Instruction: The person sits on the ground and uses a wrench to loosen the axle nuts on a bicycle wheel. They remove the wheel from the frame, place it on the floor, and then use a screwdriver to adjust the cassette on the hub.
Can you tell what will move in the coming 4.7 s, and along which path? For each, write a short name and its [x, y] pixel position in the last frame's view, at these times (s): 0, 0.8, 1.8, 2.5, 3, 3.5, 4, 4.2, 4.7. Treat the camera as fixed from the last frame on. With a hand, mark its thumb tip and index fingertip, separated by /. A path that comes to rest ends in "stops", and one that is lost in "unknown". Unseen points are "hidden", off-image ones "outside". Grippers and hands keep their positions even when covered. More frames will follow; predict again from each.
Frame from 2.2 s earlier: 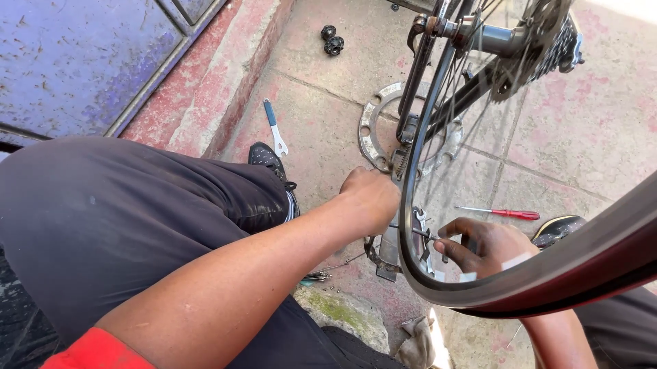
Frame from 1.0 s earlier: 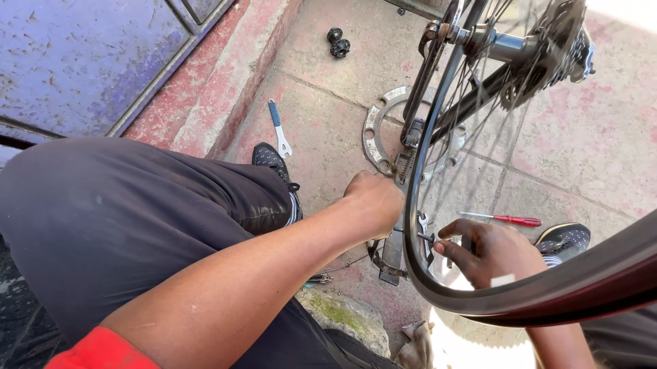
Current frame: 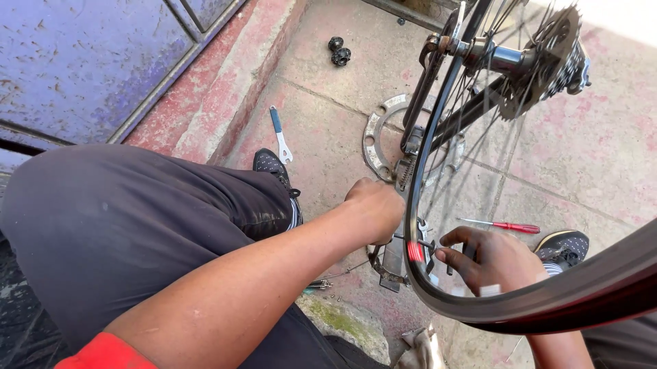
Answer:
bicycle rear wheel with cassette: [526, 118] [526, 118] [526, 118] [526, 118] [542, 89] [547, 85] [549, 80] [572, 76] [572, 76]
quick-release skewer lever: [426, 50] [426, 50] [426, 50] [426, 50] [426, 50] [426, 50] [426, 50] [426, 50] [432, 65]
left hand: [377, 223]/[376, 222] [374, 223]/[375, 223] [382, 228]/[375, 230] [376, 237]/[376, 221] [481, 101]/[440, 77] [490, 109]/[440, 79] [502, 77]/[474, 99] [528, 107]/[466, 69] [440, 65]/[426, 89]
right hand: [440, 253]/[450, 253] [437, 260]/[448, 252] [459, 277]/[427, 254] [453, 236]/[451, 227] [444, 254]/[441, 242] [435, 255]/[433, 245] [439, 233]/[446, 225] [559, 136]/[562, 130] [609, 122]/[590, 148]

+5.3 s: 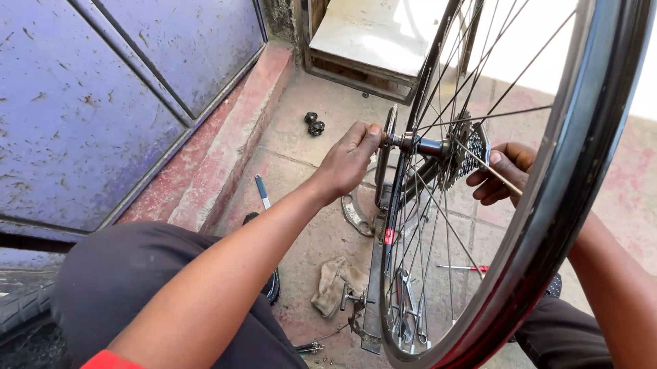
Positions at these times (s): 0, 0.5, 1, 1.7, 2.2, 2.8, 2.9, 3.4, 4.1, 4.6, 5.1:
bicycle rear wheel with cassette: [472, 159] [471, 160] [470, 159] [464, 162] [466, 160] [465, 157] [465, 156] [495, 133] [489, 163] [447, 200] [443, 194]
quick-release skewer lever: [378, 139] hidden hidden [365, 137] [360, 129] [372, 139] [374, 137] hidden hidden [346, 179] [346, 179]
left hand: [374, 126]/[380, 145] [384, 112]/[377, 150] [391, 104]/[362, 125] [362, 113]/[364, 128] [359, 112]/[351, 144] [369, 111]/[353, 178] [371, 118]/[348, 163] [525, 157]/[509, 49] [524, 185]/[526, 44] outside/[391, 354] [403, 360]/[393, 353]
right hand: [492, 152]/[480, 164] [485, 157]/[481, 157] [483, 154]/[485, 157] [482, 157]/[478, 171] [483, 155]/[481, 168] [483, 158]/[477, 159] [479, 159]/[483, 163] [558, 184]/[576, 126] [532, 294]/[554, 230] [470, 311]/[478, 299] outside

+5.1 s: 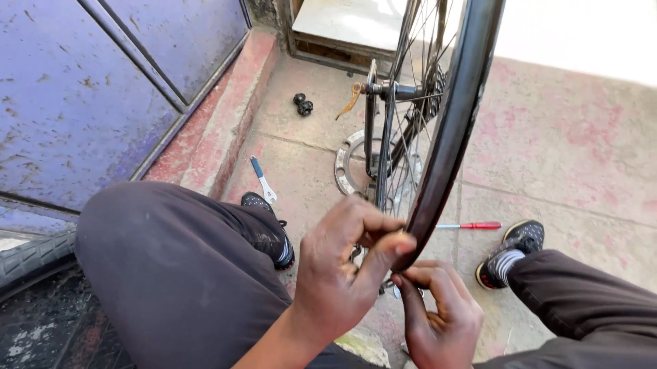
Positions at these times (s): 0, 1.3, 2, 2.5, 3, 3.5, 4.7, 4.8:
bicycle rear wheel with cassette: [433, 108] [458, 100] [463, 101] [458, 102] stops
quick-release skewer lever: [350, 101] [361, 82] [372, 96] [369, 87] [370, 90] [370, 90] [376, 93] [377, 93]
left hand: [407, 240]/[398, 235] [377, 87]/[355, 82] [389, 116]/[369, 129] [371, 55]/[365, 67] [409, 115]/[372, 124] [420, 116]/[411, 112] [409, 91]/[375, 104] [408, 83]/[373, 105]
right hand: [398, 283]/[403, 281] [494, 149]/[490, 138] [472, 112]/[474, 104] [469, 114]/[471, 102] [460, 111]/[457, 132] [434, 150]/[433, 142] [438, 124]/[465, 92] [437, 121]/[461, 98]

